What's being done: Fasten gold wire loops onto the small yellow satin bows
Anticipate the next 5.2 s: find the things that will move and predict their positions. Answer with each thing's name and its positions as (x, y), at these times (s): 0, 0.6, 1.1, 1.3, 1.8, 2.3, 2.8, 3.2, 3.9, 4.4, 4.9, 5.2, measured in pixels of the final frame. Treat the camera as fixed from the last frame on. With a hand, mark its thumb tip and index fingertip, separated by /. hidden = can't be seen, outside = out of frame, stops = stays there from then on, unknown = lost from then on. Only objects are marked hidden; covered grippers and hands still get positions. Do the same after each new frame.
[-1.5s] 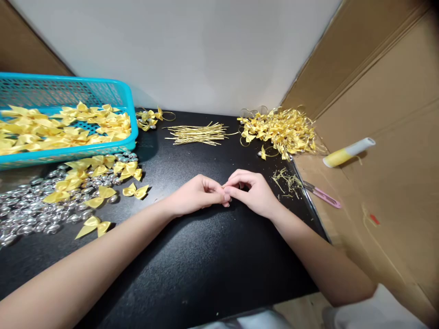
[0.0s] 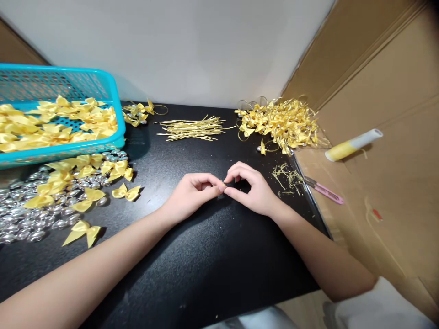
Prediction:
left hand: (226, 189)/(223, 194) (223, 191)/(220, 194) (222, 188)/(219, 192) (221, 188)/(218, 193) (222, 188)/(218, 193) (222, 188)/(217, 195) (221, 192)/(215, 199) (221, 196)/(215, 201) (219, 199)/(216, 205) (220, 193)/(219, 198) (223, 187)/(221, 193) (219, 187)/(217, 193)
right hand: (224, 189)/(229, 187) (224, 187)/(230, 192) (228, 185)/(229, 185) (230, 183)/(229, 189) (230, 183)/(229, 188) (230, 185)/(231, 189) (230, 184)/(230, 191) (230, 185)/(230, 192) (227, 188)/(227, 195) (230, 188)/(228, 193) (232, 183)/(234, 192) (233, 183)/(236, 190)

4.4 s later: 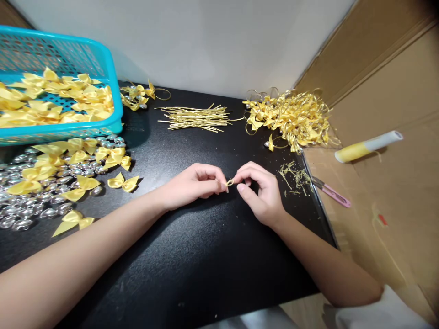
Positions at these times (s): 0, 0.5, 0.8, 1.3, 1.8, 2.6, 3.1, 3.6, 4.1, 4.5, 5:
thin gold wire: (230, 183) (233, 182) (232, 180) (231, 178) (230, 180) (230, 182) (229, 182) (227, 177) (227, 172) (227, 179) (223, 189)
left hand: (225, 190)/(223, 195) (229, 183)/(225, 189) (225, 183)/(222, 189) (229, 172)/(230, 172) (228, 185)/(230, 187) (230, 187)/(225, 192) (230, 188)/(225, 195) (228, 181)/(223, 188) (229, 181)/(225, 188) (228, 188)/(225, 193) (221, 202)/(221, 208)
right hand: (236, 185)/(234, 190) (239, 180)/(240, 189) (239, 179)/(242, 187) (235, 181)/(234, 189) (234, 181)/(235, 186) (227, 187)/(233, 189) (233, 181)/(235, 189) (235, 177)/(228, 182) (232, 177)/(223, 178) (231, 179)/(222, 181) (223, 193)/(220, 195)

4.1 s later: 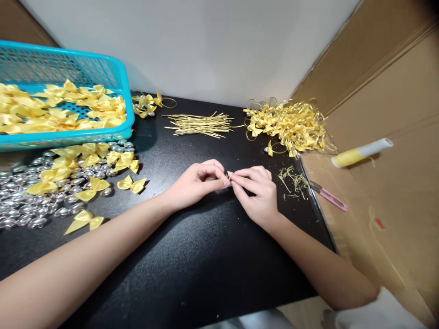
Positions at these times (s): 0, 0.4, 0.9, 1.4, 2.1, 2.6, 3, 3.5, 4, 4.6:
thin gold wire: (229, 175) (229, 181) (225, 191) (225, 200) (230, 191) (229, 194) (228, 195) (230, 190) stops
left hand: (231, 183)/(227, 190) (230, 190)/(227, 195) (224, 203)/(223, 209) (222, 209)/(222, 213) (229, 192)/(224, 197) (228, 194)/(226, 199) (230, 195)/(222, 200) (232, 193)/(227, 199) (231, 190)/(227, 193) (229, 190)/(226, 194)
right hand: (234, 180)/(225, 181) (232, 182)/(225, 183) (225, 195)/(222, 197) (224, 201)/(228, 203) (230, 193)/(234, 191) (231, 198)/(233, 194) (229, 200)/(232, 198) (231, 194)/(233, 195) (232, 189)/(234, 194) (231, 190)/(233, 196)

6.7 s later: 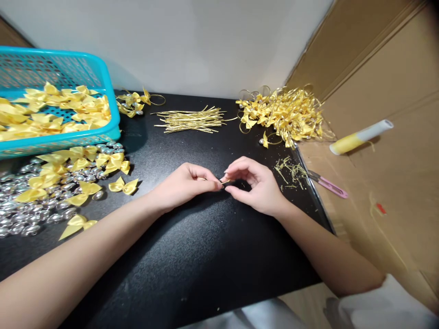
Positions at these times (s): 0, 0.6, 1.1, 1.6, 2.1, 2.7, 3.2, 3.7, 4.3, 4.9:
thin gold wire: (224, 181) (225, 183) (227, 181) (225, 184) (224, 183) (226, 192) (239, 192) (245, 191) stops
pink thread snips: (328, 184) (328, 184) (328, 184) (328, 184) (328, 184) (328, 184) (328, 184) (323, 182) (324, 184) (269, 195)
left hand: (223, 187)/(220, 194) (223, 187)/(218, 194) (222, 188)/(219, 195) (220, 189)/(218, 197) (220, 189)/(216, 197) (219, 198)/(214, 203) (244, 198)/(241, 197) (245, 195)/(239, 206) (241, 196)/(239, 205) (237, 196)/(239, 203)
right hand: (227, 189)/(226, 178) (230, 183)/(231, 172) (234, 180)/(235, 169) (235, 185)/(234, 168) (234, 184)/(233, 180) (243, 190)/(244, 191) (244, 191)/(238, 194) (304, 179)/(311, 169) (318, 183)/(321, 183) (265, 195)/(265, 198)

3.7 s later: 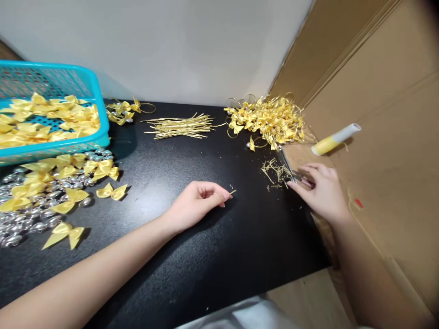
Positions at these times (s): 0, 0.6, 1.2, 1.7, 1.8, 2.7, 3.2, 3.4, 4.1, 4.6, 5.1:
thin gold wire: (232, 192) (231, 193) (229, 192) (228, 191) (229, 194) (229, 196) (211, 185) (211, 184) (210, 182) hidden hidden
pink thread snips: (305, 180) (307, 183) (252, 194) (240, 199) (241, 201) (243, 202) (236, 207) (261, 183) (308, 173) (307, 172) (307, 177)
left hand: (231, 195)/(226, 206) (228, 197)/(227, 205) (224, 197)/(226, 203) (223, 196)/(223, 202) (224, 196)/(224, 203) (227, 198)/(226, 206) (207, 185)/(207, 189) (206, 182)/(206, 186) (207, 179)/(207, 184) (195, 128)/(198, 134) (237, 260)/(241, 272)
right hand: (288, 179)/(294, 169) (301, 181)/(305, 182) (250, 194)/(250, 198) (237, 202)/(234, 206) (236, 203)/(232, 205) (234, 200)/(235, 210) (240, 184)/(229, 206) (269, 168)/(252, 173) (303, 172)/(301, 166) (306, 172)/(302, 166) (206, 202)/(197, 209)

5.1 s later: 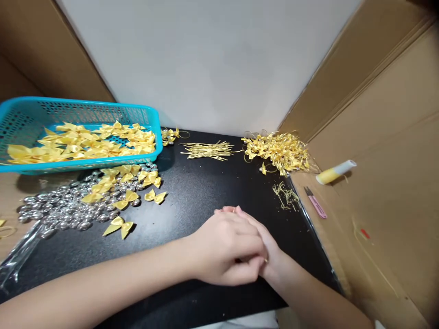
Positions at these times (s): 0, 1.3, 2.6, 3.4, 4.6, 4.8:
thin gold wire: hidden (246, 193) (242, 214) (234, 214) stops
small yellow satin bow: (155, 196) (202, 195) (232, 210) (227, 208) (229, 213) (230, 212)
left hand: (260, 254)/(262, 265) (200, 191)/(199, 198) (230, 214)/(230, 213) (234, 215)/(233, 206) (234, 212)/(220, 212) (234, 212)/(220, 213)
right hand: (235, 209)/(225, 215) (250, 198)/(253, 212) (244, 211)/(251, 226) (238, 219)/(252, 231) stops

